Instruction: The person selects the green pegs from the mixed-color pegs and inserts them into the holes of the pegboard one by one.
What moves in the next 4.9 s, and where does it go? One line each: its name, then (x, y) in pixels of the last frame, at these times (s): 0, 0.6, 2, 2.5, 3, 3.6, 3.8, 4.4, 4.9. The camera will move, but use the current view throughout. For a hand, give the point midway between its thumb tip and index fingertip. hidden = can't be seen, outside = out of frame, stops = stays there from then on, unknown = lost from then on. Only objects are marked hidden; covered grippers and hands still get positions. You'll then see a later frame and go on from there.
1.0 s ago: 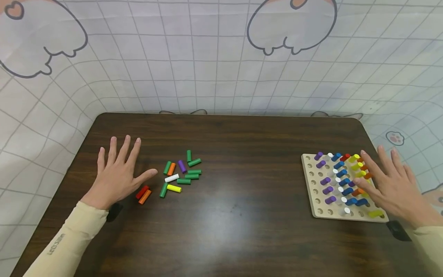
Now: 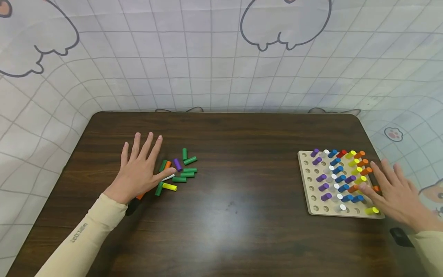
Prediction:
wooden pegboard with colored pegs: (339, 182) (339, 182) (327, 182) (319, 183) (312, 185) (304, 186) (302, 186) (298, 186) (291, 186)
right hand: (359, 170) (362, 175) (344, 179) (336, 179) unknown

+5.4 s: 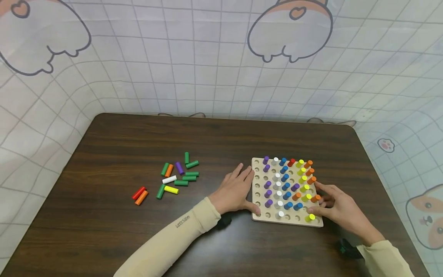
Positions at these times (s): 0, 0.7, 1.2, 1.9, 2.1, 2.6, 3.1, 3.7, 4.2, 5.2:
wooden pegboard with colored pegs: (285, 191) (273, 188) (260, 184) (245, 180) stops
left hand: (256, 187) (241, 178) (229, 178) (216, 175) (214, 174) (213, 176) (213, 175) (213, 170) (188, 145) (168, 161)
right hand: (307, 193) (294, 190) (281, 185) (270, 182) stops

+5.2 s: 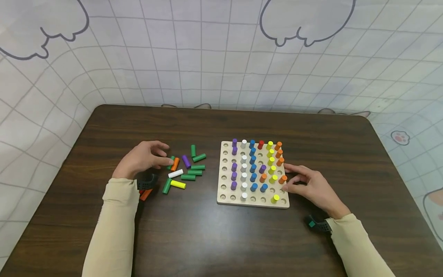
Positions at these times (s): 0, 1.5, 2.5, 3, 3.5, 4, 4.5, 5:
green peg: (171, 162) (171, 160) (172, 159) (170, 157) (171, 154) (176, 147) (194, 135) (215, 127)
left hand: (173, 155) (174, 155) (174, 157) (171, 157) (173, 153) (178, 146) (195, 134) (214, 126)

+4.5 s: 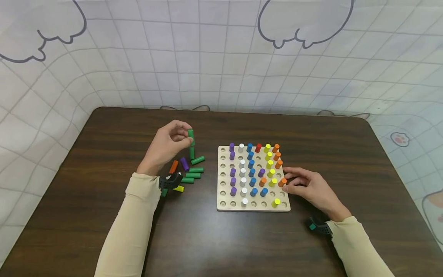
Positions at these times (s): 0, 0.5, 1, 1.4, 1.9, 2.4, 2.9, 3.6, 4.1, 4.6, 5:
green peg: (192, 138) (212, 130) (219, 135) (221, 139) (223, 144) stops
left hand: (193, 136) (212, 128) (219, 134) (221, 138) (223, 143) (223, 145) (223, 146) (223, 147) (223, 149) (225, 148) (213, 144)

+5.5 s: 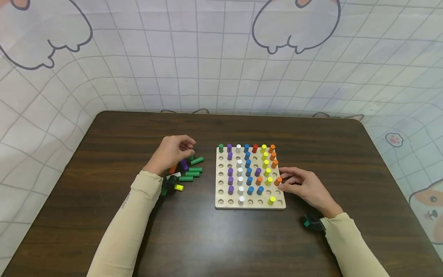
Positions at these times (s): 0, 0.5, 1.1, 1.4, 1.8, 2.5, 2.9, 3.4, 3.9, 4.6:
green peg: (192, 156) (192, 153) (194, 154) (193, 153) (193, 150) (204, 146) (214, 149) (219, 152) (222, 155) (222, 156)
left hand: (195, 149) (196, 149) (198, 151) (197, 152) (196, 149) (206, 147) (215, 150) (219, 153) (223, 156) (222, 156)

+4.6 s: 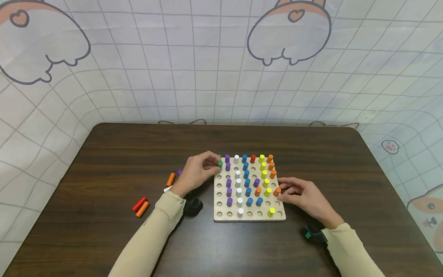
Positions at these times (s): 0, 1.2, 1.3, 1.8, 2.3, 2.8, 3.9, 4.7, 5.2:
left hand: (220, 165) (220, 165) (220, 165) (220, 166) (218, 166) (206, 159) (200, 168) (201, 167) (200, 161)

